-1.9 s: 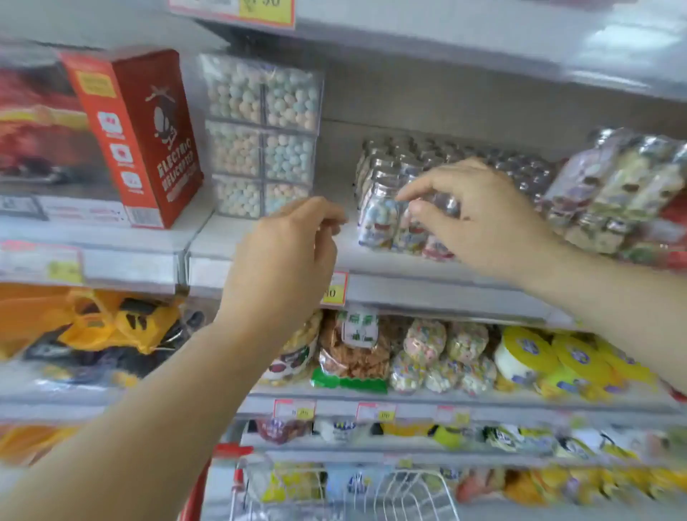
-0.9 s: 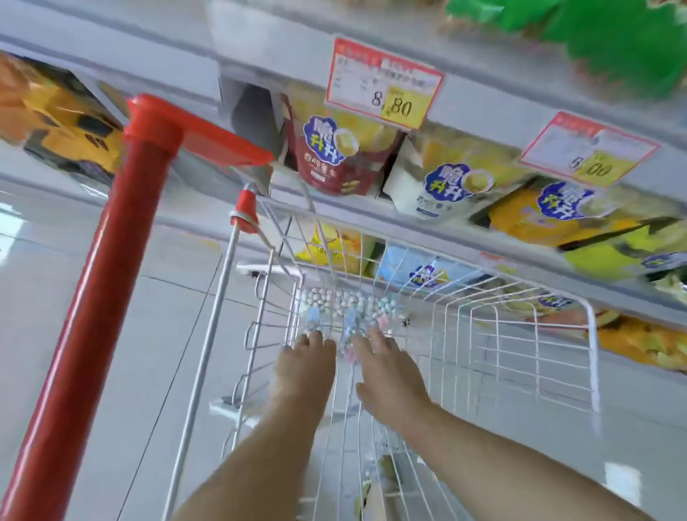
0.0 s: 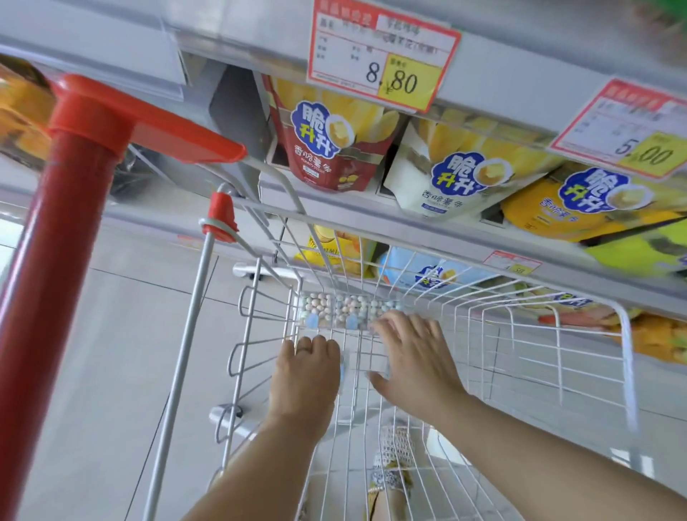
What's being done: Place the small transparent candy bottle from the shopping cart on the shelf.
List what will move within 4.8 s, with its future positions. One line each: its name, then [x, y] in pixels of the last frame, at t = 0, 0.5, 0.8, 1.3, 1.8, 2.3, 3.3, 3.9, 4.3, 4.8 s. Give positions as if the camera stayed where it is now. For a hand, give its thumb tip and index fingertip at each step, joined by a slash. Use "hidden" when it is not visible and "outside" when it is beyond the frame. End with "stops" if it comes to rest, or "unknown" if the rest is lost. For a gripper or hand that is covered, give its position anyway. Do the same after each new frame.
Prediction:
clear candy box with blue label: [337, 368] [339, 382] [341, 397] hidden hidden hidden hidden hidden hidden hidden
clear candy box with blue label: [351, 312] [351, 329] [437, 376] hidden hidden hidden hidden hidden hidden hidden
left hand: [316, 375]/[327, 348] [315, 390]/[321, 356] [355, 442]/[330, 354] unknown
right hand: [370, 382]/[374, 328] [364, 358]/[359, 312] [384, 373]/[405, 295] unknown

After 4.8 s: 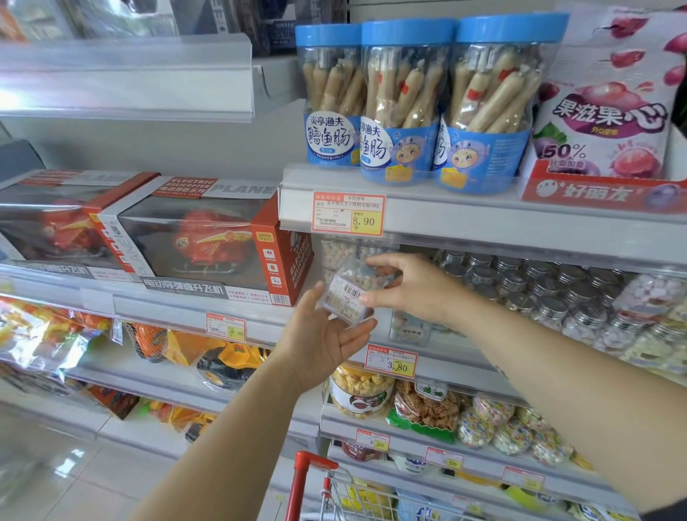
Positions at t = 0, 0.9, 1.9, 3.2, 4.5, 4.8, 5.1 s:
clear candy box with blue label: [352, 291] [345, 284] [430, 268] [412, 281] hidden hidden hidden
left hand: [329, 285]/[361, 298] [351, 296]/[349, 265] [407, 309]/[390, 289] [405, 309]/[390, 295] outside outside outside
right hand: [355, 301]/[361, 258] [353, 287]/[348, 267] [428, 278]/[434, 256] [419, 287]/[410, 276] outside outside outside

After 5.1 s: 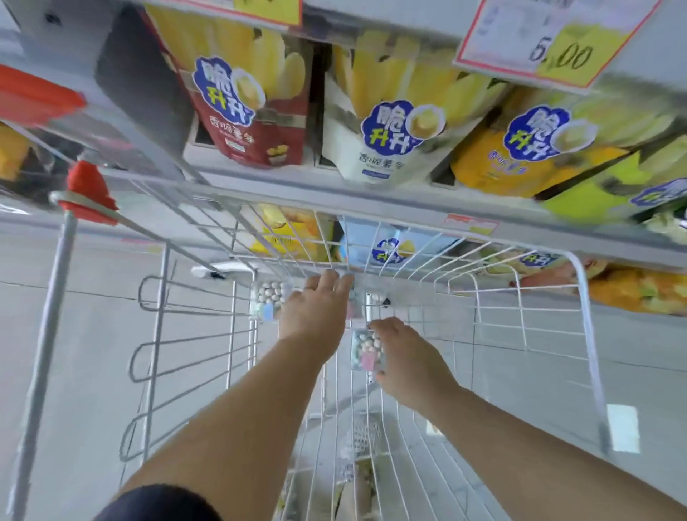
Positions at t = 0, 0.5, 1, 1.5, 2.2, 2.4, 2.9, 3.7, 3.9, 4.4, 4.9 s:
shopping cart with red handle: [360, 354] [360, 354] [360, 354] [360, 354] [360, 354] [360, 354] [360, 354] [360, 354] [337, 440] [128, 510] hidden
clear candy box with pink label: [352, 302] [351, 368] hidden hidden hidden hidden hidden hidden hidden hidden hidden
clear candy box with pink label: [368, 350] [473, 410] hidden hidden hidden hidden hidden hidden hidden hidden hidden
clear candy box with blue label: [269, 300] [269, 300] [269, 300] [269, 300] [269, 300] [269, 300] [269, 300] [269, 300] [269, 300] [286, 315] hidden
left hand: [330, 318]/[345, 276] [370, 363]/[340, 294] unknown
right hand: [380, 370]/[369, 327] [477, 394]/[440, 349] unknown

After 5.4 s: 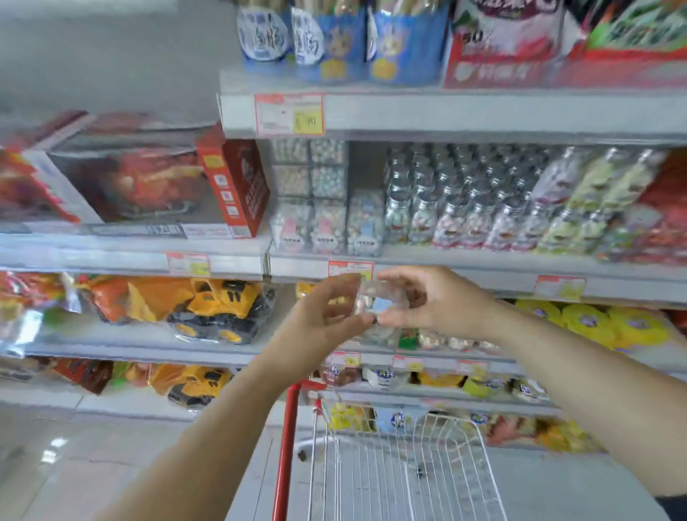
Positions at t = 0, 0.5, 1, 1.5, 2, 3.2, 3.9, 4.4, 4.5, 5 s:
shopping cart with red handle: [392, 462] [392, 462] [392, 462] [392, 462] [392, 462] [392, 462] [392, 462] [387, 486] [387, 486] [330, 496]
clear candy box with blue label: [381, 304] [362, 196] [373, 184] [365, 172] [365, 179] [365, 177] [365, 177] hidden hidden hidden
left hand: [370, 315]/[364, 278] [325, 252]/[330, 218] [334, 260]/[332, 215] [357, 266]/[366, 217] [356, 271]/[365, 216] [355, 270]/[358, 213] [328, 303]/[345, 271] outside/[316, 495] outside/[306, 515] outside/[224, 519]
right hand: [371, 320]/[368, 279] [360, 213]/[365, 167] [369, 195]/[376, 171] [369, 170]/[378, 178] [374, 185]/[377, 185] [358, 195]/[359, 177] [370, 270]/[364, 250] outside outside outside

